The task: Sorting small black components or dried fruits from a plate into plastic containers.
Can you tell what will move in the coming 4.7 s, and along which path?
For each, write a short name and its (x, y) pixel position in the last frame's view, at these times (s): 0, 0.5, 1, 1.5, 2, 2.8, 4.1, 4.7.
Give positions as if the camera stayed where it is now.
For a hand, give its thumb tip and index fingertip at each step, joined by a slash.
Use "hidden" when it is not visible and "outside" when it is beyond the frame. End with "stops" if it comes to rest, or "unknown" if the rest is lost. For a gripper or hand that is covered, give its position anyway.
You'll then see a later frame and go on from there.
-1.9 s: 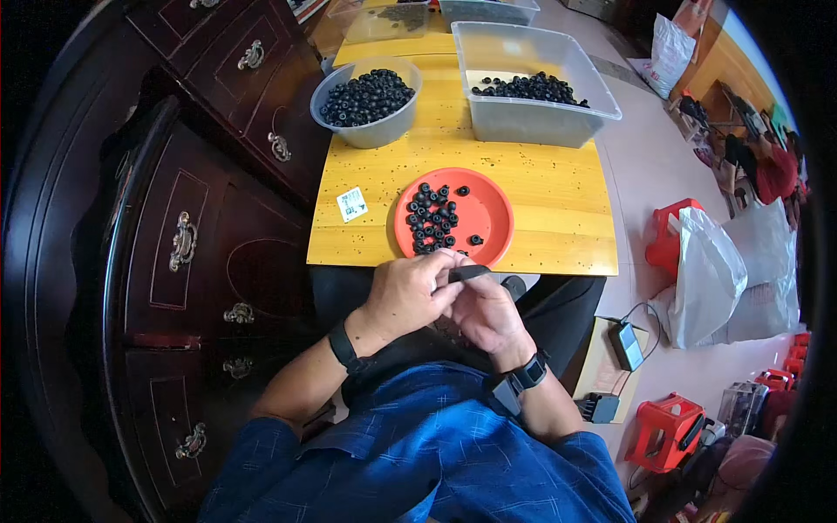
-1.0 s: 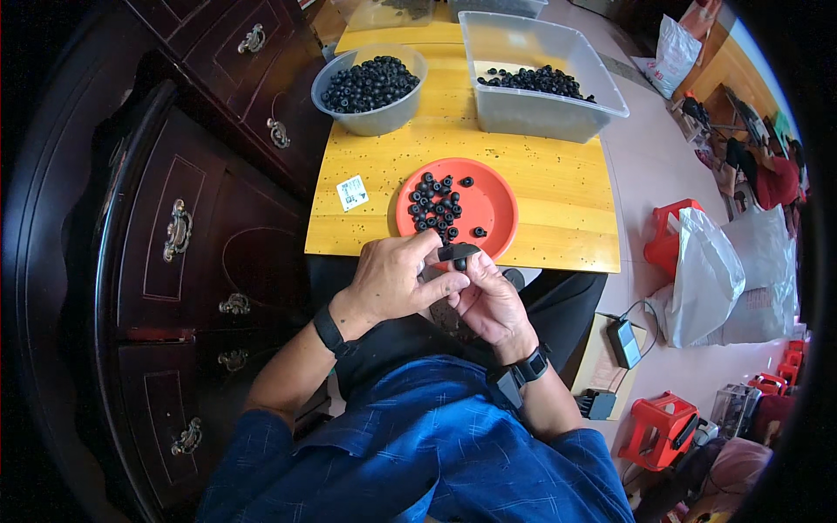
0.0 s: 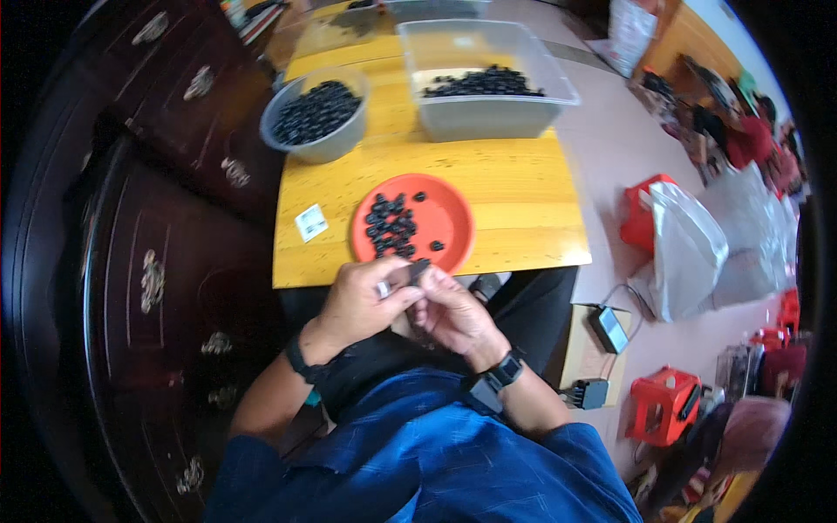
small knife: (405, 276) (328, 163) (348, 200) (366, 236) (360, 231) (356, 231) (340, 223) (361, 254)
handful of small black ring parts: hidden hidden hidden hidden hidden hidden (421, 227) (401, 244)
left hand: (418, 291)/(418, 277) (341, 173)/(323, 173) (358, 218)/(352, 215) (371, 252)/(357, 234) (368, 245)/(355, 227) (364, 243)/(353, 223) (352, 246)/(347, 227) (387, 265)/(385, 244)
right hand: (427, 277)/(424, 280) (423, 261)/(425, 243) (438, 254)/(432, 242) (405, 214)/(407, 190) (400, 242)/(400, 225) (412, 269)/(422, 259) (428, 204)/(412, 205) (408, 213)/(394, 214)

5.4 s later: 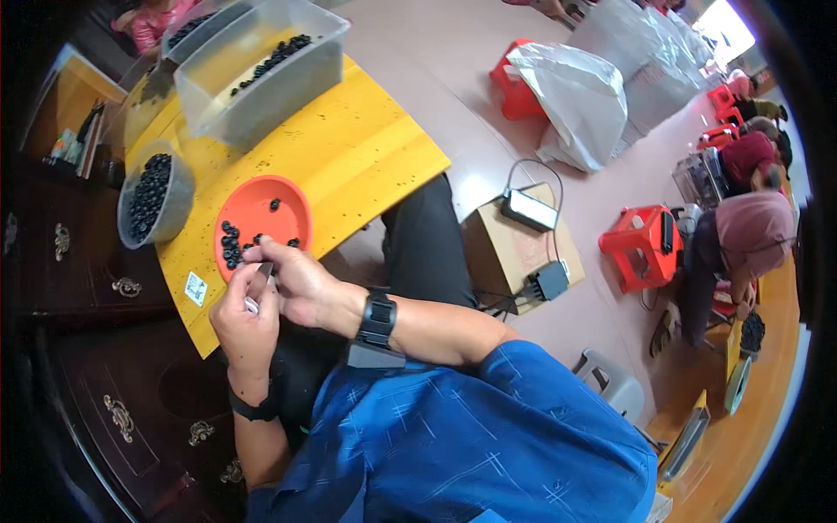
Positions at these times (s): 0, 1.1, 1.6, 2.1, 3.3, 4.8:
small knife: (259, 284) (240, 295) (253, 289) (263, 284) (159, 198) (265, 275)
handful of small black ring parts: hidden (290, 294) (299, 289) (307, 292) (303, 275) (302, 281)
left hand: (265, 280)/(257, 267) (264, 292)/(260, 276) (265, 296)/(256, 291) (283, 292)/(261, 289) (176, 211)/(161, 207) (262, 282)/(252, 268)
right hand: (262, 240)/(251, 257) (268, 263)/(265, 277) (278, 262)/(274, 271) (281, 270)/(275, 273) (295, 239)/(277, 256) (280, 258)/(276, 258)

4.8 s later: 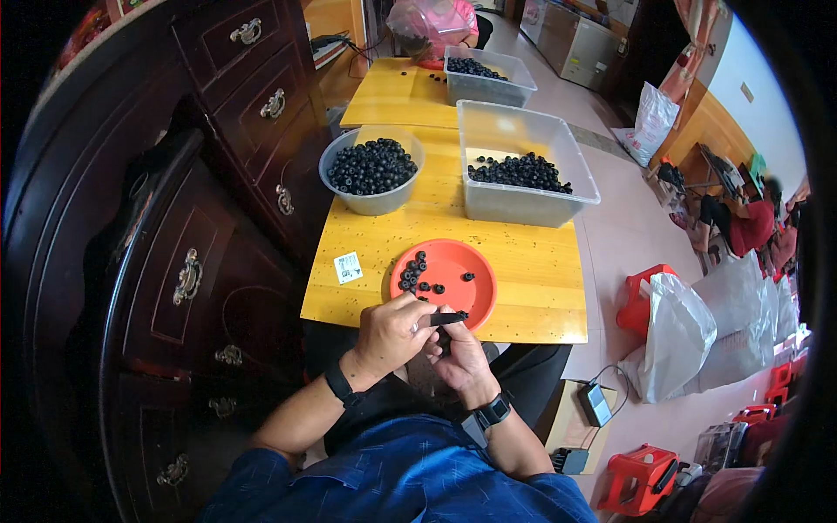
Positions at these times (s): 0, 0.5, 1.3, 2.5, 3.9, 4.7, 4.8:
small knife: (438, 319) (428, 321) (424, 309) (431, 310) (403, 199) (441, 311) (440, 315)
handful of small black ring parts: (443, 341) (444, 343) (449, 341) (449, 345) (451, 324) (451, 342) (452, 343)
left hand: (429, 321)/(435, 307) (425, 325)/(433, 302) (429, 324)/(410, 318) (440, 328)/(415, 323) (409, 221)/(397, 200) (435, 323)/(437, 309) (437, 329)/(439, 315)
right hand: (443, 313)/(439, 310) (441, 312)/(438, 308) (449, 311)/(445, 313) (448, 314)/(445, 312) (469, 296)/(444, 293) (453, 315)/(445, 310) (452, 317)/(444, 312)

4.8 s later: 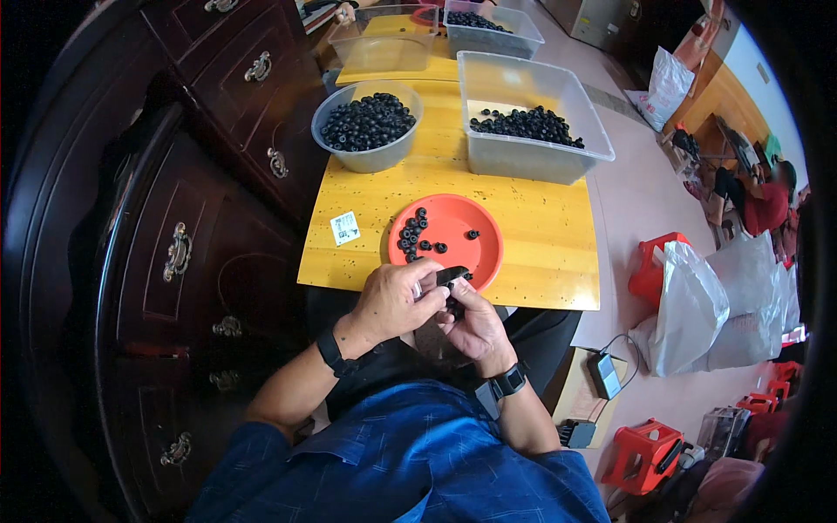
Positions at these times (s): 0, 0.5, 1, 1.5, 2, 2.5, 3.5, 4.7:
small knife: (442, 277) (442, 294) (422, 271) (431, 273) (439, 277) (440, 261) (454, 268) (539, 164)
handful of small black ring parts: (455, 307) (458, 315) (453, 307) (453, 309) (456, 310) (450, 308) (450, 301) (478, 297)
left hand: (439, 291)/(440, 277) (437, 294)/(442, 279) (435, 286)/(421, 272) (444, 292)/(419, 277) (447, 289)/(427, 279) (439, 274)/(437, 263) (450, 281)/(449, 269) (525, 172)/(523, 149)
right hand: (455, 278)/(446, 274) (454, 279)/(451, 280) (460, 270)/(448, 275) (453, 273)/(440, 270) (455, 277)/(449, 273) (455, 276)/(442, 275) (460, 271)/(445, 265) (491, 271)/(474, 266)

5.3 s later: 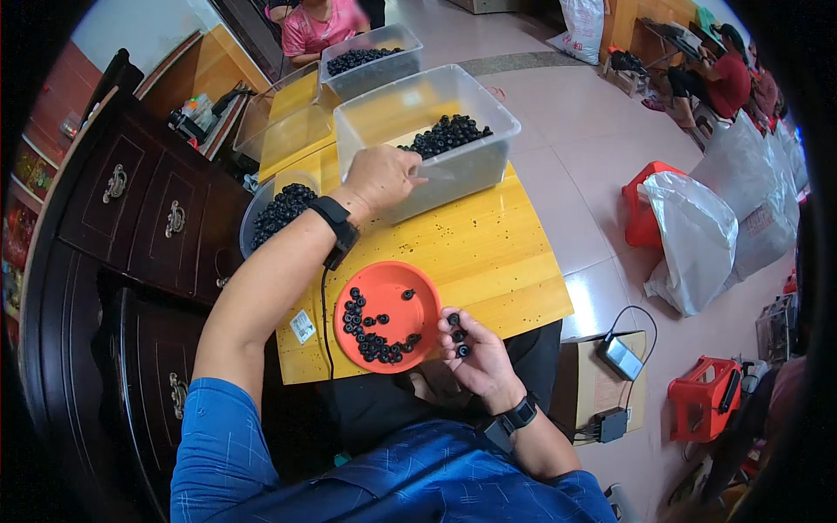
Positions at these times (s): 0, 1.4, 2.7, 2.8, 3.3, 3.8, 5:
small knife: hidden (265, 53) hidden hidden (373, 134) (394, 158) (374, 389)
large clear rectangular plastic bin: (425, 141) (300, 60) (239, 75) (240, 70) (390, 70) (404, 121) (397, 137)
handful of small black ring parts: (459, 337) (482, 327) (474, 332) (471, 330) (478, 334) (491, 354) (410, 403)
small black ring part: (454, 319) (479, 317) (468, 320) (467, 318) (475, 318) (488, 337) hidden
left hand: (423, 180)/(403, 177) (284, 50)/(278, 63) (213, 83)/(221, 89) (210, 79)/(219, 86) (365, 130)/(358, 130) (393, 162)/(380, 156) (389, 391)/(385, 380)
right hand: (465, 312)/(446, 313) (492, 307)/(476, 311) (482, 312)/(467, 316) (480, 310)/(466, 314) (488, 311)/(472, 313) (503, 330)/(485, 331) (397, 368)/(395, 381)

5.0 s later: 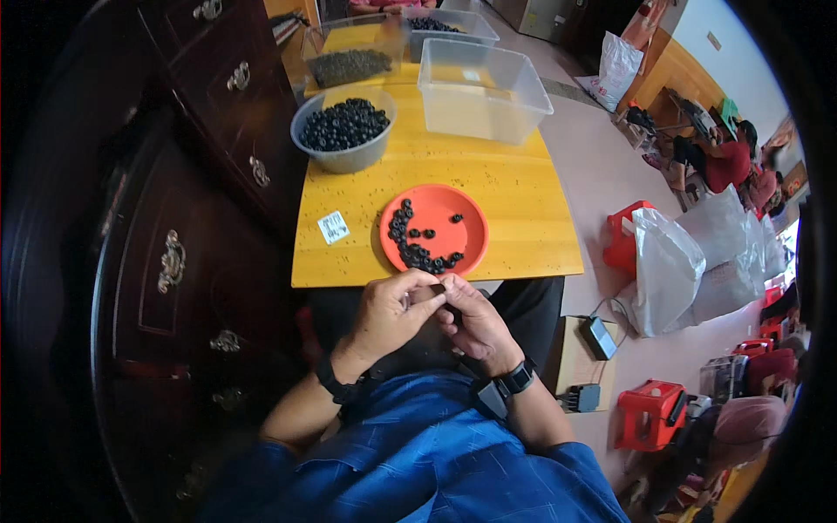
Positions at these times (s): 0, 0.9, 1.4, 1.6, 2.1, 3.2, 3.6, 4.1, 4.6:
small knife: (425, 293) (420, 278) (437, 309) (422, 292) (438, 290) (440, 299) (438, 297) (425, 294) (426, 295)
left hand: (441, 296)/(440, 284) (427, 288)/(420, 282) (431, 295)/(435, 279) (433, 294)/(428, 282) (441, 299)/(420, 294) (443, 309)/(439, 294) (435, 307)/(433, 293) (436, 296)/(439, 279) (436, 303)/(444, 280)
right hand: (452, 275)/(443, 290) (448, 270)/(437, 276) (447, 279)/(438, 274) (455, 278)/(444, 273) (450, 286)/(440, 278) (454, 267)/(420, 267) (449, 280)/(425, 274) (447, 285)/(438, 284) (448, 284)/(436, 282)

